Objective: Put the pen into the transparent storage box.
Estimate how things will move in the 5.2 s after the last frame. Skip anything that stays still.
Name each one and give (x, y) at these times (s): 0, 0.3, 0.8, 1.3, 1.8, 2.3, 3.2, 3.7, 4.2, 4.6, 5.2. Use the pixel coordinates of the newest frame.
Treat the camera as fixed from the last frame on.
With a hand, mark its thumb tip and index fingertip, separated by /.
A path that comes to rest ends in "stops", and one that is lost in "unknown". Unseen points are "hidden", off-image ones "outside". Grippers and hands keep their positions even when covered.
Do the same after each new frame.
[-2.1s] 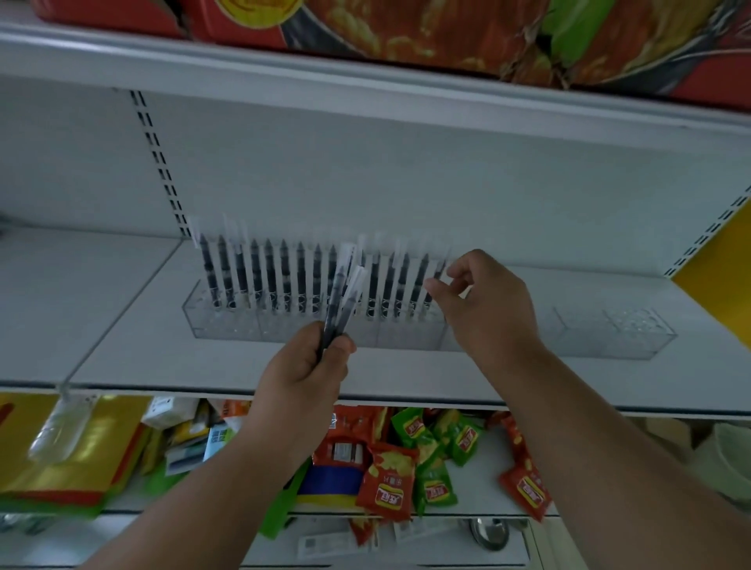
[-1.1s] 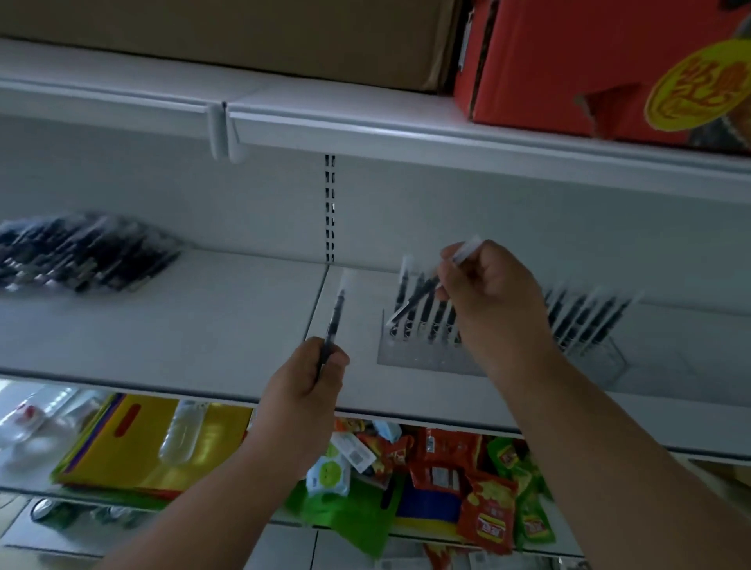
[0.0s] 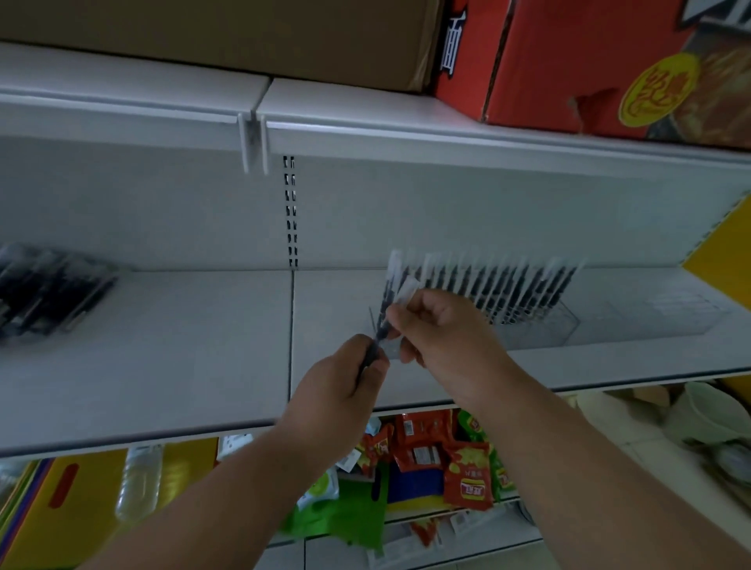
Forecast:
black pen with clear cap: (383, 331) (448, 273) (414, 293) (411, 299) hidden hidden hidden hidden hidden hidden hidden
left hand: (380, 356)/(383, 371) (379, 345)/(380, 334) (377, 365)/(387, 334) (374, 368)/(385, 332) (333, 404)/(323, 382) (179, 508)/(177, 488) outside outside outside outside outside
right hand: (390, 306)/(391, 326) (459, 253)/(462, 273) (410, 271)/(429, 285) (413, 301)/(432, 311) (371, 329)/(374, 301) (226, 403)/(219, 354) outside outside outside outside outside

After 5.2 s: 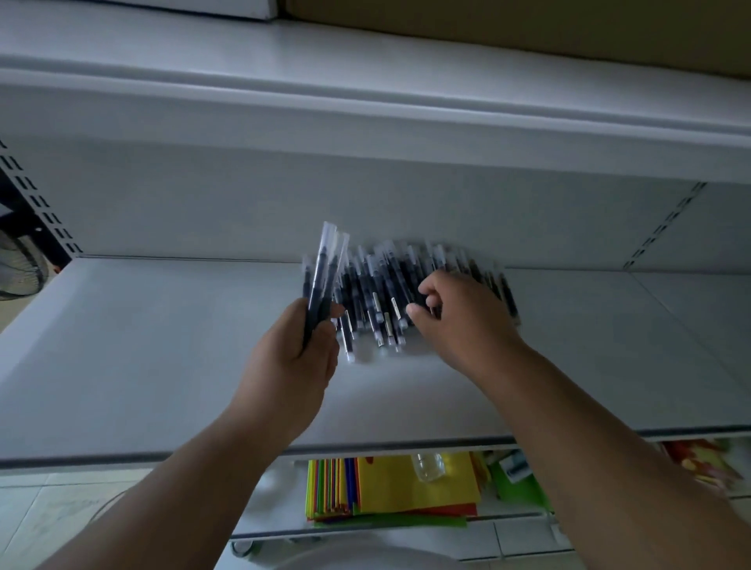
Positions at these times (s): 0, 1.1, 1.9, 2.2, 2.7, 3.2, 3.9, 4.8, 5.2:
black pen with clear cap: (318, 286) (328, 305) (374, 308) (499, 318) outside outside outside outside outside
black pen with clear cap: (331, 288) (342, 308) (389, 314) (512, 327) outside outside outside outside outside
black pen with clear cap: hidden (431, 280) (484, 277) (692, 311) outside outside outside hidden hidden
left hand: (321, 319)/(342, 321) (331, 342)/(347, 341) (385, 345)/(390, 356) (499, 353)/(515, 367) outside outside outside outside outside
right hand: (410, 303)/(422, 289) (399, 309)/(426, 314) (465, 300)/(475, 296) (666, 321)/(656, 340) outside outside outside outside outside

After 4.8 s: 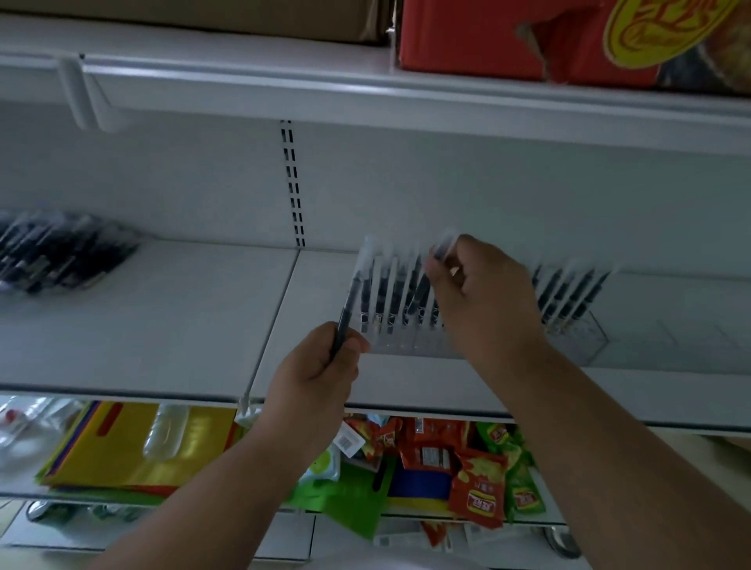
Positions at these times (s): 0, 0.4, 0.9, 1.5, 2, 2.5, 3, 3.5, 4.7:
black pen with clear cap: (350, 301) (346, 300) (405, 312) (437, 297) (429, 301) hidden hidden hidden hidden
black pen with clear cap: (427, 282) (414, 296) hidden hidden hidden hidden hidden hidden hidden
left hand: (351, 345)/(367, 351) (344, 342)/(361, 350) (398, 336)/(397, 354) (391, 369)/(394, 328) (384, 373)/(394, 330) (337, 374)/(336, 341) (45, 441)/(65, 403) outside outside
right hand: (431, 256)/(441, 274) (411, 273)/(429, 295) (426, 279)/(425, 303) (435, 273)/(441, 283) (429, 283)/(444, 296) (382, 317)/(397, 296) (27, 352)/(61, 306) outside outside

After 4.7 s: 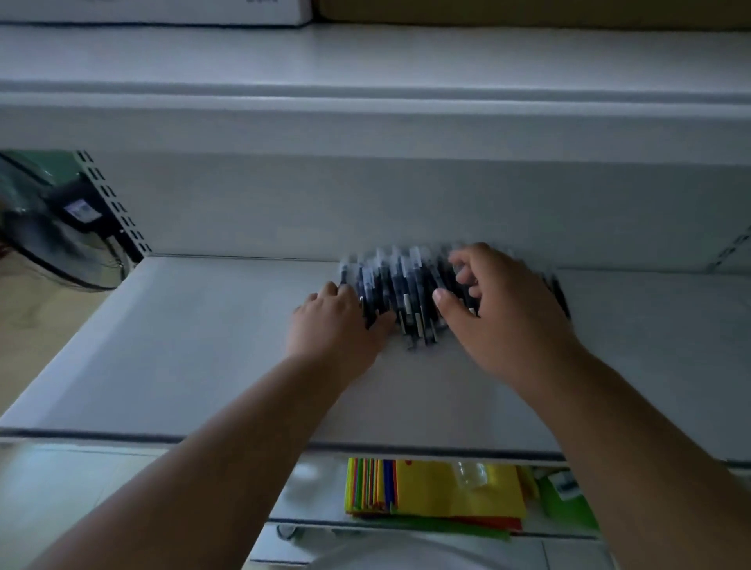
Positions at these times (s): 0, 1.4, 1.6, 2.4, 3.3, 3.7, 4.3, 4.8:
black pen with clear cap: hidden (370, 277) (383, 278) (670, 335) outside outside outside outside
black pen with clear cap: hidden (380, 291) (391, 291) (685, 353) outside outside outside outside
black pen with clear cap: hidden (480, 310) (499, 304) outside outside outside outside outside
left hand: (389, 308)/(350, 305) (364, 320)/(373, 329) (373, 323)/(387, 328) (662, 394)/(689, 407) outside outside outside outside
right hand: (435, 292)/(449, 262) (482, 344)/(491, 331) (494, 335)/(501, 319) outside outside outside outside outside

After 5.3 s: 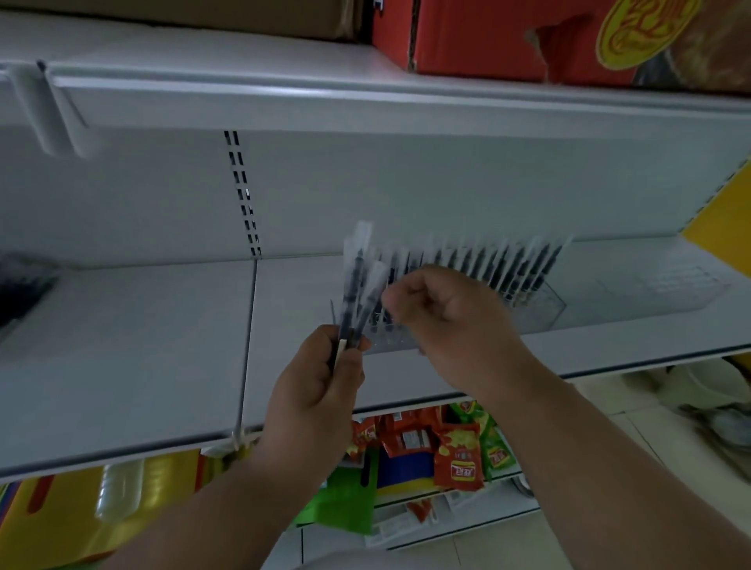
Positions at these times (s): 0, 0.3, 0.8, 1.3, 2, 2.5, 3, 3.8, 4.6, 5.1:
black pen with clear cap: (351, 291) (366, 295) (368, 317) (364, 314) (481, 278) (479, 263) (460, 287) hidden hidden hidden
black pen with clear cap: (365, 310) (443, 288) (449, 281) (441, 289) hidden hidden hidden hidden hidden hidden
left hand: (351, 350)/(368, 353) (369, 342)/(394, 351) (379, 363)/(395, 369) (362, 362)/(381, 368) (420, 345)/(437, 352) (417, 357)/(410, 321) (414, 357)/(409, 320) (321, 424)/(304, 387) outside outside
right hand: (385, 291)/(390, 306) (460, 257)/(461, 282) (445, 263)/(457, 271) (433, 268)/(457, 281) (510, 238)/(507, 265) (481, 232)/(485, 245) (452, 264)/(472, 280) (352, 316)/(356, 280) outside outside

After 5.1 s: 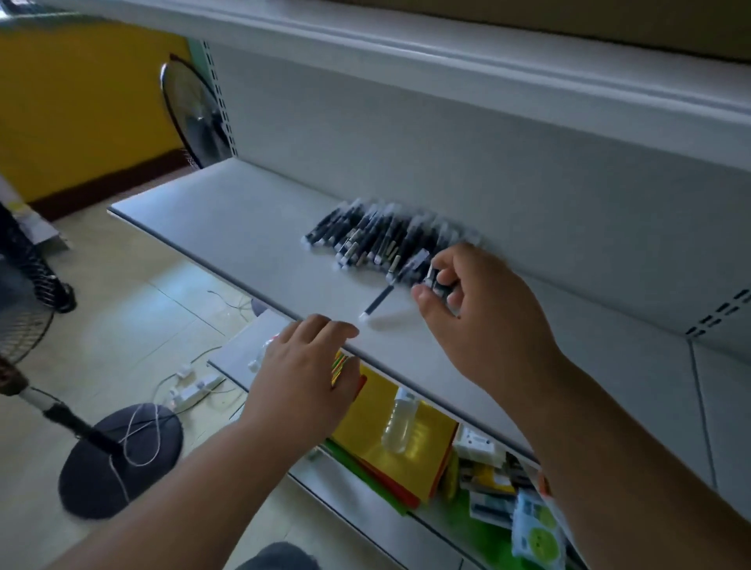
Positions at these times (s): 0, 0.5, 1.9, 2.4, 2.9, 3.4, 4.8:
black pen with clear cap: (393, 286) (393, 286) (402, 233) (386, 232) (382, 243) (391, 233) outside
pair of black pens: hidden hidden (321, 211) (328, 216) (318, 217) (308, 201) outside
left hand: (354, 357)/(355, 336) (331, 276)/(341, 264) (329, 230)/(321, 219) (331, 229)/(319, 227) (317, 224)/(302, 231) (304, 221)/(289, 233) outside
right hand: (416, 285)/(430, 270) (383, 277)/(399, 281) (382, 229)/(389, 223) (368, 228)/(374, 223) (361, 236)/(371, 230) (369, 229)/(377, 225) outside

